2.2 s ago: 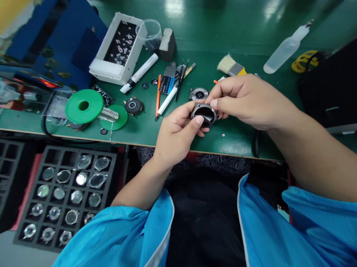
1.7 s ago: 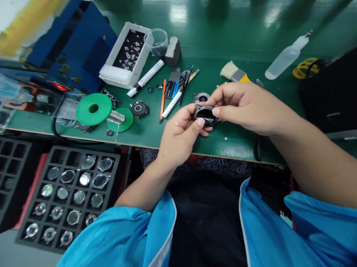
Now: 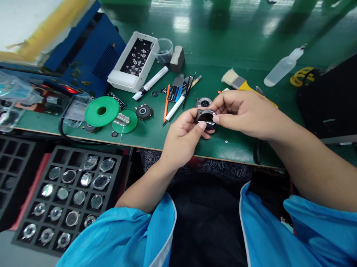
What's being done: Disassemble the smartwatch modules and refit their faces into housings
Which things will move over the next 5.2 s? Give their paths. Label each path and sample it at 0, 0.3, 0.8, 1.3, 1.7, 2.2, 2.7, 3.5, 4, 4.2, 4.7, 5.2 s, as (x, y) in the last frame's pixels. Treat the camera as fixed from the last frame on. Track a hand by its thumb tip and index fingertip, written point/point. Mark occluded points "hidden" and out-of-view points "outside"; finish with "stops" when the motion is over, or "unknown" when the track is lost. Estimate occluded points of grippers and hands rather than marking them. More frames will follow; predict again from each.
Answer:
left hand: (211, 122)/(209, 112) (212, 122)/(209, 112) (212, 121)/(209, 112) (214, 123)/(211, 112) (212, 122)/(210, 111) (210, 121)/(208, 109) (207, 120)/(205, 107) (207, 118)/(203, 105) (206, 113)/(200, 107) (209, 114)/(201, 108) (209, 118)/(205, 104) (216, 128)/(209, 105)
right hand: (208, 124)/(209, 117) (210, 123)/(209, 118) (209, 121)/(210, 118) (214, 119)/(213, 119) (214, 120)/(213, 119) (210, 122)/(212, 119) (211, 126)/(210, 119) (206, 126)/(211, 118) (206, 125)/(209, 111) (207, 129)/(205, 112) (203, 129)/(207, 114) (201, 126)/(209, 115)

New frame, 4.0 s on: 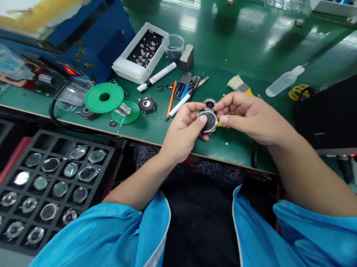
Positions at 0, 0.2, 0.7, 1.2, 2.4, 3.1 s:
left hand: (213, 114)/(206, 107) (216, 114)/(207, 108) (215, 118)/(211, 105) (222, 128)/(215, 106) (216, 130)/(215, 105) (217, 131)/(214, 105)

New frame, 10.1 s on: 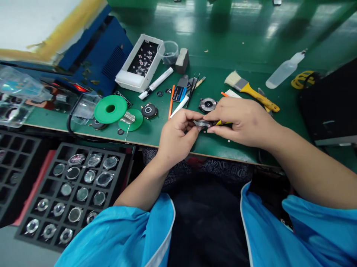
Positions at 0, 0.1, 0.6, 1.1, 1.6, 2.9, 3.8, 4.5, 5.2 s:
round smartwatch with black face and silver housing: (203, 124) (203, 124) (205, 121) (204, 121) (204, 121) (205, 123) (195, 122) stops
left hand: (201, 128)/(202, 120) (200, 129)/(202, 120) (205, 129)/(203, 121) (206, 128)/(203, 122) (207, 127)/(203, 121) (203, 128)/(205, 121) (198, 115)/(196, 110) (202, 125)/(203, 107) (207, 133)/(204, 108)
right hand: (208, 127)/(202, 125) (208, 128)/(203, 125) (209, 126)/(207, 125) (210, 124)/(215, 127) (210, 125)/(213, 126) (209, 128)/(209, 127) (207, 138)/(201, 134) (207, 138)/(202, 133) (208, 137)/(208, 136)

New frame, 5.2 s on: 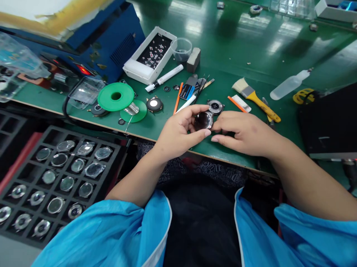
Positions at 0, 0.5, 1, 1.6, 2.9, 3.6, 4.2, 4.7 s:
left hand: (211, 134)/(211, 109) (212, 133)/(213, 110) (217, 133)/(216, 107) (214, 128)/(208, 118) (210, 127)/(208, 118) stops
right hand: (212, 139)/(211, 137) (212, 137)/(214, 137) (210, 139)/(216, 135) (214, 128)/(215, 129) stops

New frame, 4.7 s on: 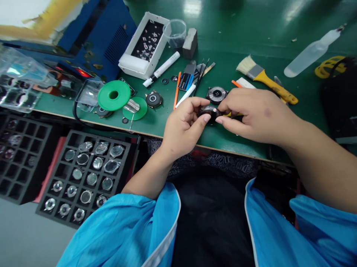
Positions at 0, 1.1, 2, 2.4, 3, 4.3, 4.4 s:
left hand: (213, 115)/(210, 105) (214, 117)/(210, 108) (213, 123)/(209, 115) (212, 118)/(210, 111) (210, 111)/(204, 99) (207, 104)/(205, 100) (210, 109)/(205, 100)
right hand: (218, 118)/(219, 118) (218, 119)/(217, 119) (216, 120)/(218, 121) (218, 118)/(219, 118) (216, 118)/(221, 118) (213, 117)/(228, 122) (212, 117)/(227, 122)

